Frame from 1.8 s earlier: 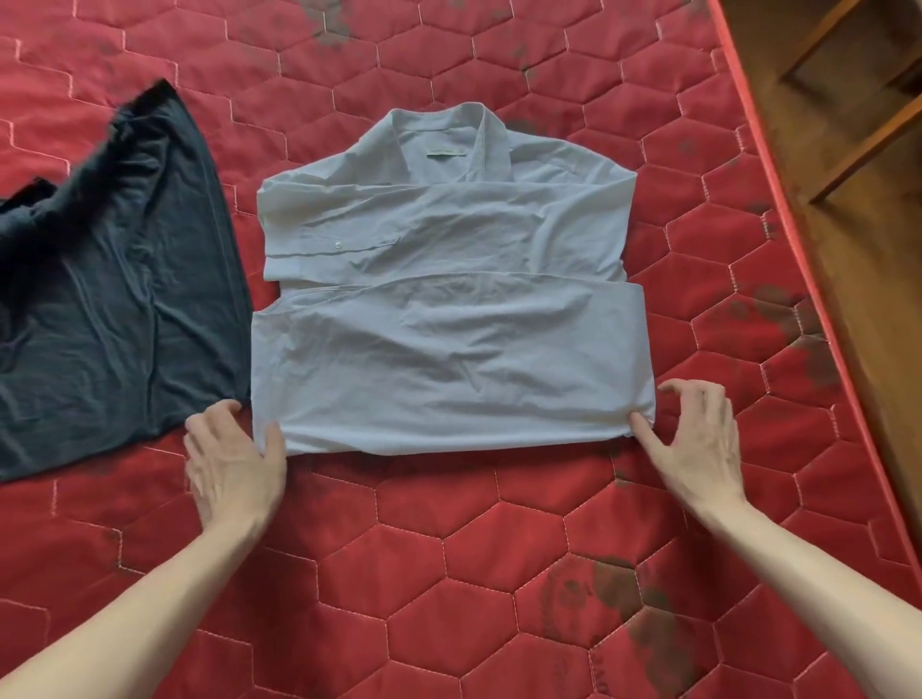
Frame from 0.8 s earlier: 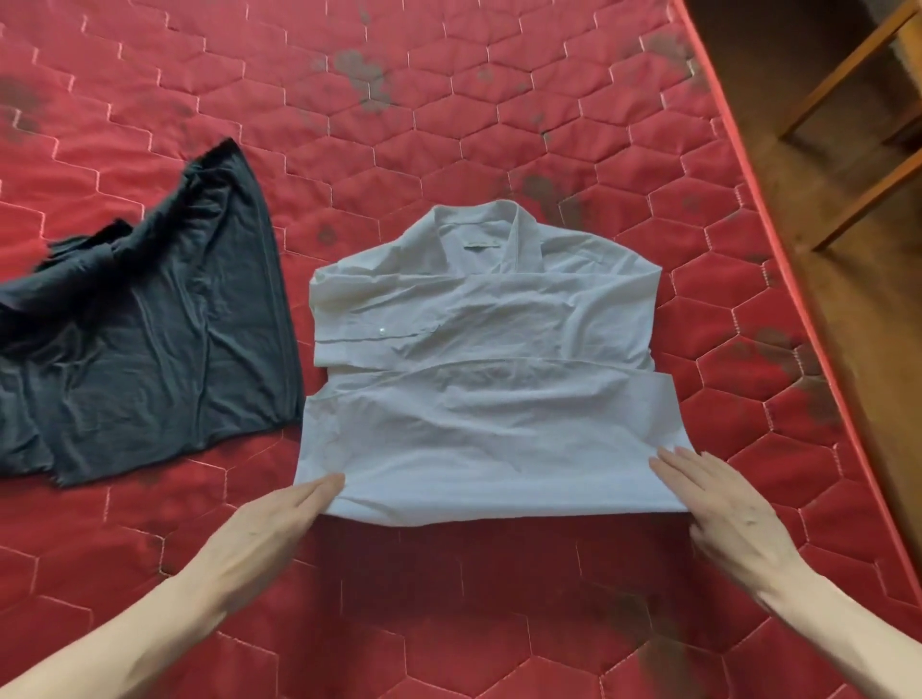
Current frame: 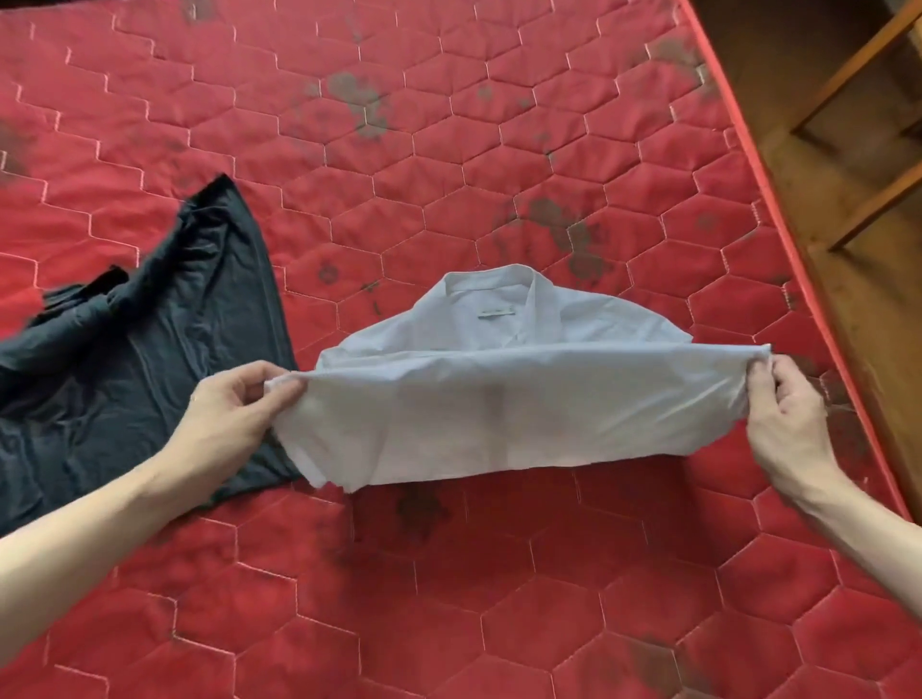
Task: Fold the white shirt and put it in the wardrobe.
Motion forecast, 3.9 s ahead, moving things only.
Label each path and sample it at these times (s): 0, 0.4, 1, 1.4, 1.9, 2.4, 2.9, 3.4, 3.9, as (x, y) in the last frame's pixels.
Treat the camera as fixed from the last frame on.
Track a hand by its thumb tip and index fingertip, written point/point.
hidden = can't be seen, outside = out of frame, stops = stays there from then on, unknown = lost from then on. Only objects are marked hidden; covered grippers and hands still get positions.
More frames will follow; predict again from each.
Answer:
white collared shirt: (504, 389) (496, 368) (495, 359) (495, 359) (495, 359) (495, 359) (497, 361) (461, 348) (427, 346)
left hand: (301, 378)/(307, 390) (315, 307)/(314, 338) (464, 369)/(469, 337) (433, 360)/(425, 317) (389, 363)/(380, 321) (418, 416)/(414, 369) (499, 441)/(491, 389) (473, 362)/(472, 357) (341, 331)/(392, 336)
right hand: (759, 355)/(743, 387) (681, 275)/(679, 299) (562, 317)/(552, 292) (581, 331)/(593, 298) (632, 331)/(654, 302) (633, 366)/(682, 351) (643, 354)/(636, 355) (552, 339)/(537, 344) (387, 372)/(393, 316)

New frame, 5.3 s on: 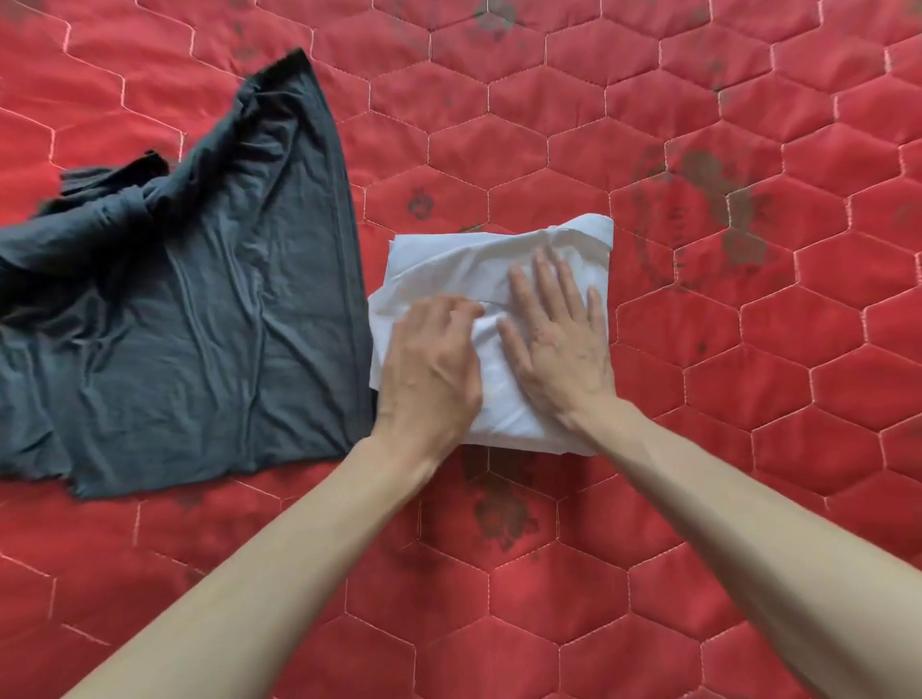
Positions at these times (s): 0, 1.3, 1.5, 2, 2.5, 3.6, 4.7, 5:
white collared shirt: (493, 334) (502, 344) (508, 355) (517, 452) hidden hidden hidden hidden
left hand: (455, 339)/(472, 308) (431, 321)/(370, 329) (446, 314)/(417, 333) (426, 402)/(436, 413) unknown
right hand: (505, 320)/(519, 265) (572, 321)/(609, 287) (565, 333)/(566, 334) (617, 407)/(595, 394) unknown

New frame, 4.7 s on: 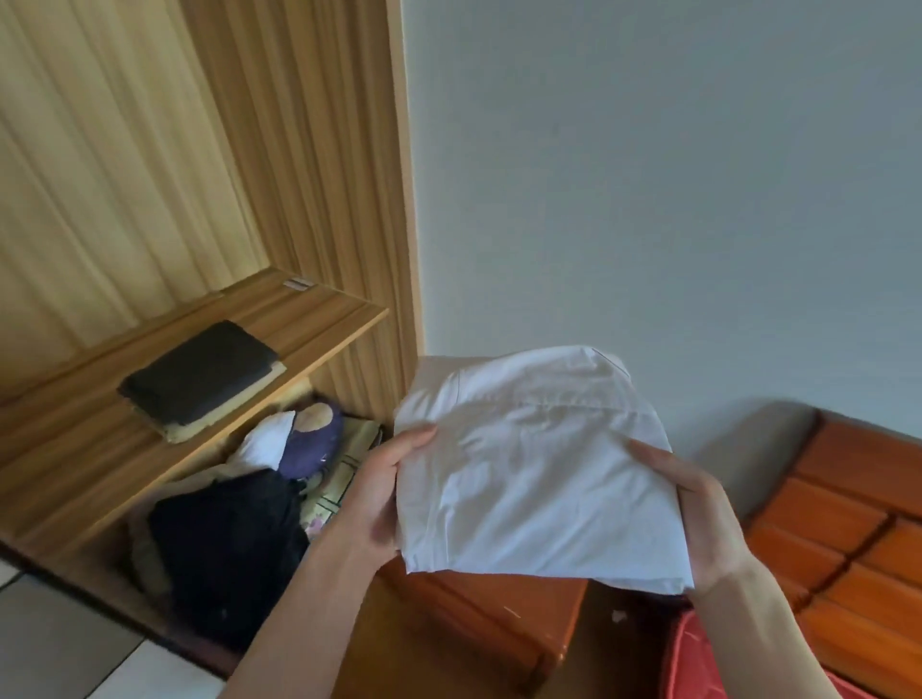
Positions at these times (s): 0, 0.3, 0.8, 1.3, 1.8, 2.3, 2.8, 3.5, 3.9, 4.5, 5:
white collared shirt: (536, 473) (441, 424) (305, 360) (229, 337) (185, 330) (182, 352) (190, 365) stops
left hand: (448, 436)/(464, 434) (359, 411)/(359, 411) (235, 364)/(245, 377) (157, 346)/(174, 357) (124, 343)/(117, 349) (127, 378)/(115, 365) (128, 387)/(120, 383) (178, 371)/(150, 365) (169, 367)/(136, 362) (81, 408)/(41, 409) outside
right hand: (613, 453)/(578, 453) (495, 393)/(467, 402) (343, 319)/(338, 333) (263, 303)/(265, 301) (213, 297)/(215, 289) (209, 319)/(210, 310) (224, 332)/(230, 328) (199, 352)/(195, 337) (199, 349)/(195, 331) (120, 363)/(115, 347) outside

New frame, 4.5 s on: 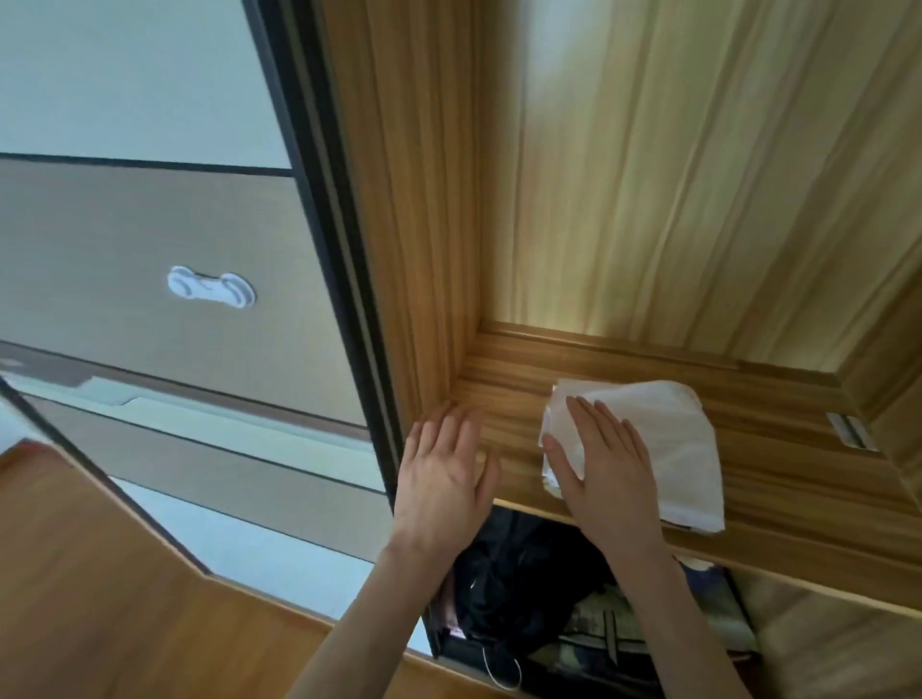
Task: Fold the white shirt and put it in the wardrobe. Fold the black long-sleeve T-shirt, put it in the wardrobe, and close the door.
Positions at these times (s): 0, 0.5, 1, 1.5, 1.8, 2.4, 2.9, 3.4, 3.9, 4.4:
left hand: (489, 450)/(476, 419) (89, 645)/(70, 585) outside unknown
right hand: (552, 435)/(572, 403) (195, 593)/(242, 508) outside unknown

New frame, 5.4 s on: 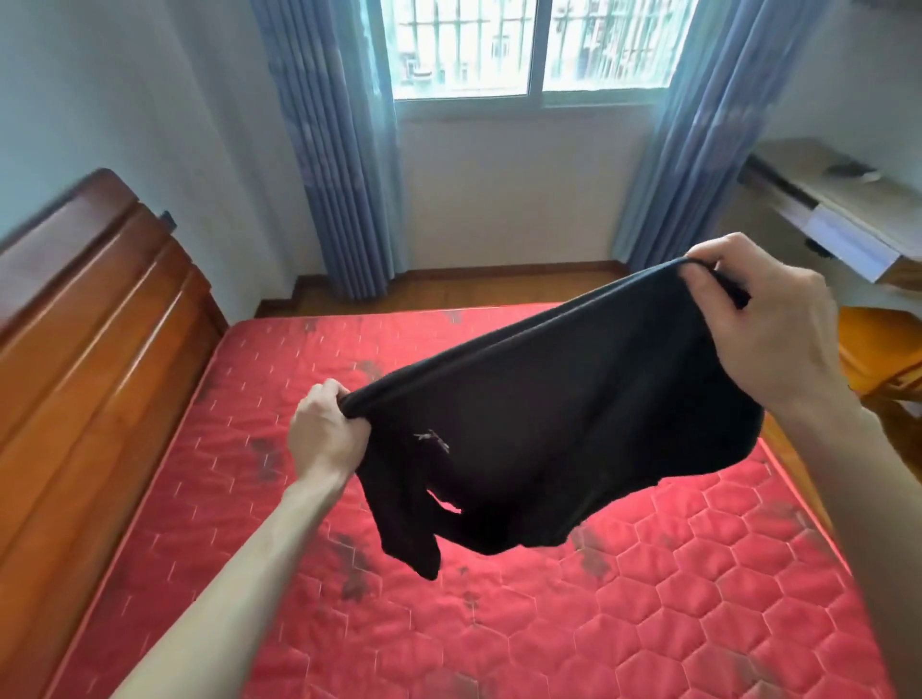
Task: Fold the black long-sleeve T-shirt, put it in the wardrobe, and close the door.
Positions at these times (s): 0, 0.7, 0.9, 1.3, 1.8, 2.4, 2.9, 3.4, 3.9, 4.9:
black long-sleeve T-shirt: (547, 418) (513, 442) (475, 435) (500, 437) (504, 409) (462, 477) (419, 453) (449, 462) (440, 443) (463, 369)
left hand: (349, 418)/(351, 412) (493, 297)/(504, 311) (472, 310)/(494, 318) (406, 397)/(381, 412) (510, 463)/(487, 420) (438, 375)/(429, 387) (446, 344)/(401, 355) (393, 347)/(356, 342) (342, 346)/(329, 339) (342, 255)/(327, 271)
right hand: (692, 270)/(688, 263) (541, 395)/(536, 305) (498, 351)/(475, 322) (483, 294)/(468, 305) (505, 268)/(483, 289) (553, 387)/(571, 379) (449, 378)/(442, 364) (452, 372)/(464, 361) (528, 346)/(546, 347) (636, 212)/(636, 224)

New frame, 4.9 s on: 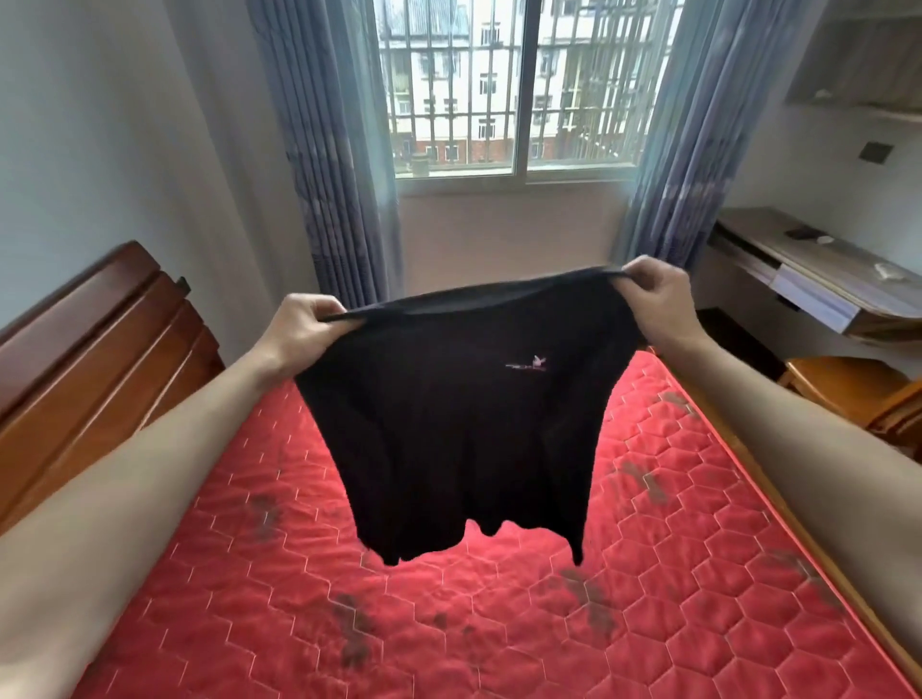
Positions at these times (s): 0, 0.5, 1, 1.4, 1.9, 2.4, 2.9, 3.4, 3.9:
black long-sleeve T-shirt: (468, 418) (490, 516) (493, 637) outside (484, 639) (485, 644) (485, 644) (465, 649) (432, 644)
left hand: (366, 319)/(353, 333) (379, 479)/(364, 501) (374, 494)/(368, 516) (392, 546)/(387, 560) (399, 499)/(397, 509) (440, 569)/(438, 551) (439, 682)/(439, 644) (491, 692)/(492, 656) outside
right hand: (612, 281)/(612, 290) (613, 468)/(623, 486) (578, 460)/(582, 476) (545, 535)/(548, 541) (521, 482)/(527, 482) (495, 555)/(492, 538) (525, 658)/(531, 629) (614, 658)/(633, 645) (643, 620)/(654, 634)

